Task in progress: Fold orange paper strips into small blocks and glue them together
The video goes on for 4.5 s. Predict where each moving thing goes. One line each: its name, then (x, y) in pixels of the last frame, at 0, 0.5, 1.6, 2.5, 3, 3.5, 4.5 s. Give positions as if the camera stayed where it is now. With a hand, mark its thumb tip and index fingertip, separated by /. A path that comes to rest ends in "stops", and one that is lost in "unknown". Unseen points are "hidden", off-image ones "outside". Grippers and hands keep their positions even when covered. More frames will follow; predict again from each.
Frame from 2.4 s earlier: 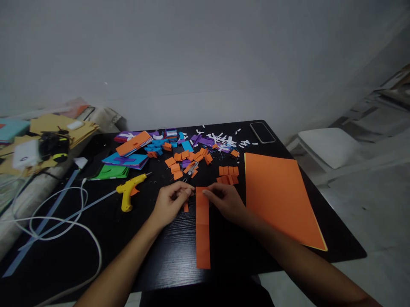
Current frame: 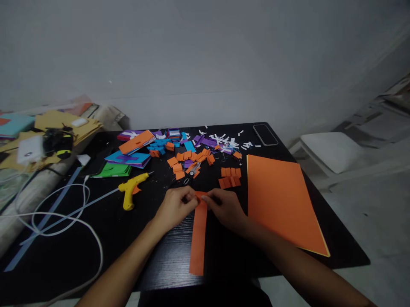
long orange paper strip: (199, 232) (203, 222) (201, 230) (199, 227) (198, 231) (204, 222) (201, 229)
left hand: (194, 199)/(192, 205) (182, 186)/(184, 190) (197, 192)/(193, 203) (179, 181)/(176, 195) (201, 193)/(197, 203) (201, 195)/(199, 204) (199, 196)/(200, 201)
right hand: (203, 196)/(204, 202) (208, 188)/(210, 196) (204, 194)/(206, 201) (207, 190)/(209, 199) (204, 195)/(207, 203) (209, 189)/(211, 196) (205, 192)/(206, 200)

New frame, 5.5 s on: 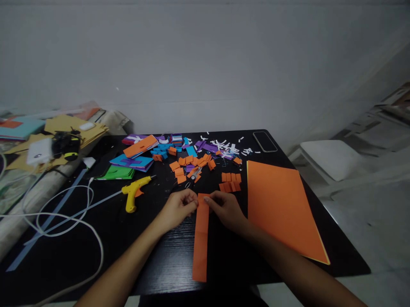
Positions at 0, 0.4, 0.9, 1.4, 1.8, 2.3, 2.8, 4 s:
long orange paper strip: (202, 235) (199, 236) (202, 233) (204, 238) (205, 237) (201, 232) (193, 215) (187, 214)
left hand: (198, 204)/(197, 205) (196, 202)/(195, 203) (189, 189)/(186, 201) (199, 196)/(195, 204) (187, 189)/(183, 200) (202, 200)/(198, 208) (192, 187)/(185, 197) (187, 185)/(179, 198)
right hand: (204, 198)/(206, 206) (204, 198)/(206, 205) (206, 197)/(208, 205) (203, 201)/(206, 210) (204, 198)/(209, 207) (204, 197)/(207, 204) (213, 189)/(215, 198) (229, 168)/(227, 174)

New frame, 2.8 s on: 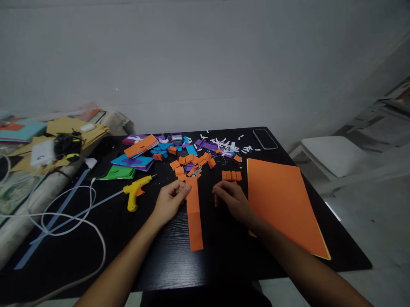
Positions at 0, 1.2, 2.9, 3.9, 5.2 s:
short creased orange paper piece: hidden (230, 185) (211, 183) stops
right hand: (213, 187)/(215, 196) (228, 166)/(226, 171) unknown

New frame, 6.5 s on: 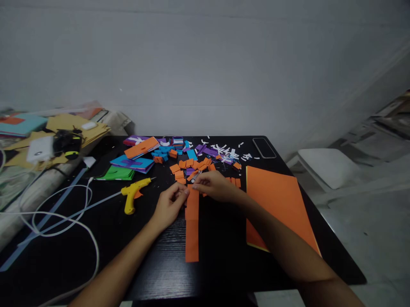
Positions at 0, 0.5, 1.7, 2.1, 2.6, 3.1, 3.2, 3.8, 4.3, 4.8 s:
long orange paper strip: (192, 222) (193, 222) (187, 218) (187, 218) (187, 218) (187, 205) (186, 203) (191, 217) (191, 224) (193, 232)
left hand: (189, 190)/(188, 195) (187, 191)/(186, 195) (187, 202)/(188, 206) (188, 202)/(188, 205) (188, 204)/(188, 207) (192, 192)/(189, 196) (194, 193)/(192, 196) (201, 201)/(198, 200) (199, 198)/(194, 198) (204, 207)/(202, 200)
right hand: (192, 187)/(195, 192) (192, 186)/(195, 192) (198, 191)/(195, 188) (198, 191)/(194, 185) (206, 186)/(204, 180) (197, 184)/(199, 180) (197, 180)/(200, 177) (202, 196)/(205, 196) (202, 200)/(204, 198) (200, 203)/(201, 199)

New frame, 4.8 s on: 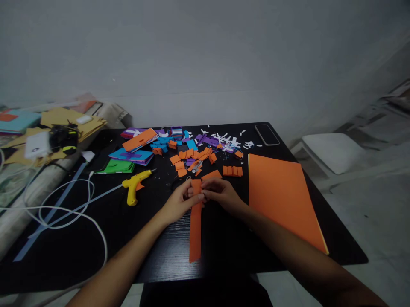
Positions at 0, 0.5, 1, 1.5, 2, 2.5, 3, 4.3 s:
long orange paper strip: (195, 220) (192, 218) (188, 215) (187, 216) (184, 216) (183, 214) (184, 213) (180, 213)
left hand: (206, 195)/(204, 190) (196, 181)/(202, 190) (196, 181)/(202, 190) (199, 183)/(202, 192) (204, 190)/(203, 193) (198, 183)/(203, 201) (202, 188)/(203, 199) (204, 193)/(202, 203)

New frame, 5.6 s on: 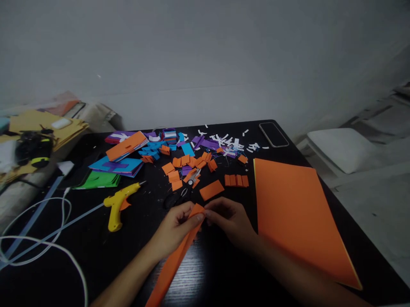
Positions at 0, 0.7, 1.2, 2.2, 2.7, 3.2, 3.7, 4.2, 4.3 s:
long orange paper strip: (176, 256) (178, 250) (183, 244) (178, 255) (176, 258) (176, 257) (174, 258) stops
right hand: (203, 213)/(205, 211) (203, 217)/(204, 213) (203, 214)/(205, 215) (204, 220)/(205, 214) (205, 224)/(205, 214) (205, 224)/(205, 218) stops

